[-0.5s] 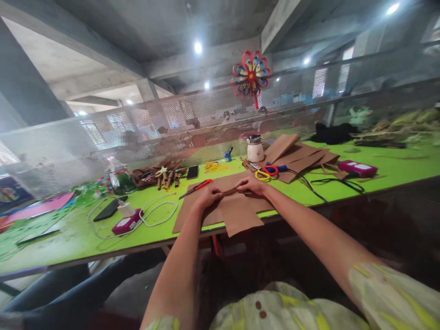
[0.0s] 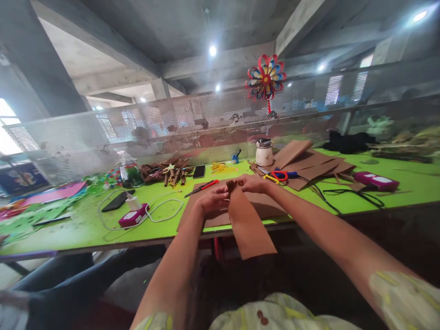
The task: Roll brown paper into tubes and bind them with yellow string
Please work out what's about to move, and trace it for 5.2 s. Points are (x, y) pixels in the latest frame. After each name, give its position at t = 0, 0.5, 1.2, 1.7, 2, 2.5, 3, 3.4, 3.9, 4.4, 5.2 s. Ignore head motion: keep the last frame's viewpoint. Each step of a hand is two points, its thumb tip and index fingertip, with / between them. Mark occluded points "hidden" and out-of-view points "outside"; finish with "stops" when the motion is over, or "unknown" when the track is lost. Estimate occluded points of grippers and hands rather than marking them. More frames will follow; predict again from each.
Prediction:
brown paper strip: (247, 223) (239, 200) (236, 219) (237, 217) (235, 212) (237, 210) (236, 214) (237, 220) (237, 218) (241, 219) (234, 223)
left hand: (229, 196)/(232, 192) (223, 184)/(227, 186) (232, 199)/(233, 201) (233, 198)/(232, 199) (231, 198)/(230, 200) (227, 199)/(227, 202) (226, 200)/(227, 202) (225, 200)/(226, 203) (226, 202)/(226, 204) (232, 196)/(232, 193) (232, 199)/(232, 200)
right hand: (235, 195)/(230, 193) (238, 193)/(238, 194) (238, 198)/(238, 200) (238, 199)/(239, 199) (239, 199)/(239, 199) (243, 198)/(243, 199) (244, 199)/(242, 200) (244, 199)/(242, 199) (244, 201)/(242, 200) (242, 197)/(240, 197) (235, 197)/(236, 200)

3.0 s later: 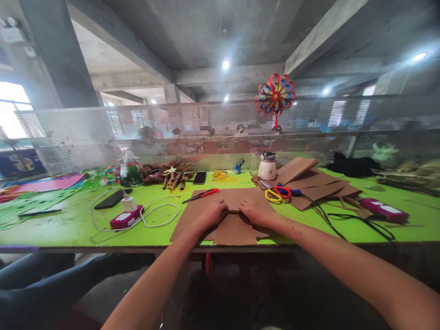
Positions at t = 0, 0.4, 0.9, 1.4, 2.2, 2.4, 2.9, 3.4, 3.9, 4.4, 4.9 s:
brown paper strip: (234, 228) (235, 235) (235, 233) (240, 234) (232, 237) (232, 237) (238, 235) stops
left hand: (225, 211)/(226, 214) (224, 211)/(225, 214) (226, 214)/(226, 216) (232, 208)/(232, 205) (232, 211)/(232, 213) (232, 212)/(232, 213) (231, 216)/(230, 215) (231, 215)/(230, 216) (229, 215)/(227, 216) stops
right hand: (244, 213)/(242, 213) (245, 213)/(242, 213) (244, 214)/(242, 213) (243, 210)/(240, 210) (235, 210)/(236, 212) (235, 211)/(237, 214) (237, 214)/(237, 215) (235, 214)/(234, 216) (238, 212)/(238, 214) (242, 213)/(239, 214) (239, 214)/(239, 214)

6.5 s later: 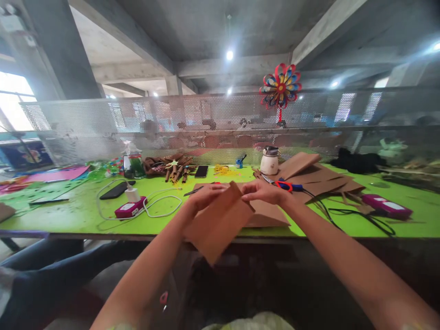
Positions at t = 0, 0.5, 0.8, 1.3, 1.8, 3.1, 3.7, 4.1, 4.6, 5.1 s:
brown paper strip: (220, 222) (239, 228) (239, 227) (238, 220) (238, 222) (239, 225) (243, 235) (243, 241) (239, 245) (239, 243)
left hand: (224, 186)/(223, 190) (233, 204)/(232, 208) (232, 206)/(233, 207) (228, 206)/(232, 207) (227, 205)/(229, 207) (227, 205)/(226, 208) (236, 202)/(226, 209) (237, 208)/(234, 213) (233, 211)/(234, 214) (231, 215)/(232, 215)
right hand: (244, 201)/(244, 201) (238, 205)/(237, 207) (238, 206)/(237, 208) (241, 206)/(238, 206) (242, 206)/(242, 207) (248, 208)/(245, 208) (249, 204)/(248, 207) (245, 210)/(243, 208) (243, 211)/(241, 214) (241, 214)/(238, 216)

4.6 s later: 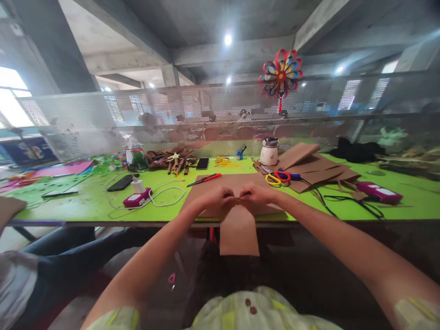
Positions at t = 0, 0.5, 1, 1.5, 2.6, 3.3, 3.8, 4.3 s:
brown paper strip: (239, 229) (239, 228) (236, 232) (239, 233) (229, 231) (236, 227) (241, 220) (241, 223)
left hand: (232, 200)/(234, 202) (231, 204)/(232, 204) (233, 204)/(231, 206) (231, 206)/(229, 207) (234, 204)/(228, 207) (229, 197)/(231, 198) (227, 180)/(229, 184) (233, 202)/(234, 203)
right hand: (241, 199)/(240, 202) (240, 203)/(237, 205) (240, 205)/(242, 206) (243, 205)/(244, 208) (236, 205)/(239, 208) (238, 200)/(229, 194) (241, 193)/(239, 195) (240, 201)/(237, 204)

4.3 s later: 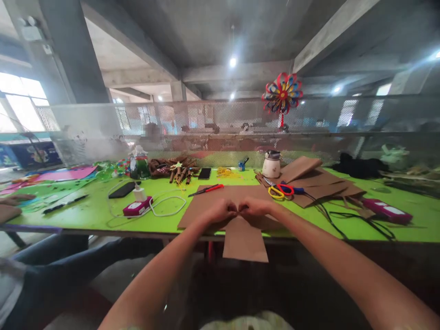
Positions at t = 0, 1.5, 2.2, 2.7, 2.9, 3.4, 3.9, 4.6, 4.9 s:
left hand: (235, 215)/(237, 215) (229, 216)/(233, 216) (232, 217)/(233, 217) (232, 218)/(230, 217) (232, 219)/(230, 217) (230, 220)/(228, 221) (244, 211)/(237, 218) (240, 214)/(239, 217) (237, 214)/(236, 215)
right hand: (243, 214)/(240, 217) (251, 216)/(248, 218) (251, 218)/(250, 218) (250, 220)/(248, 219) (248, 222)/(248, 220) (248, 224)/(248, 220) (252, 218)/(247, 216) (242, 212)/(245, 219) (245, 212)/(247, 216)

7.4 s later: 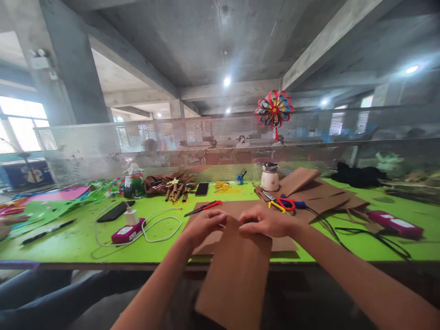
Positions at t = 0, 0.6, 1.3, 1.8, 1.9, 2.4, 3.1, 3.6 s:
brown paper strip: (237, 270) (244, 279) (243, 272) (243, 271) (245, 271) (244, 270) (244, 263) (244, 274)
left hand: (225, 213)/(229, 218) (232, 240)/(230, 245) (234, 243)/(235, 241) (237, 241)/(239, 239) (237, 241)/(238, 240) (233, 241)/(237, 242) (231, 246)/(238, 246) (237, 237)/(238, 240)
right hand: (241, 235)/(245, 238) (239, 244)/(239, 242) (244, 242)/(242, 242) (248, 242)/(246, 242) (250, 241)/(247, 242) (247, 242)/(248, 242) (257, 245)/(251, 245) (253, 242)/(249, 242)

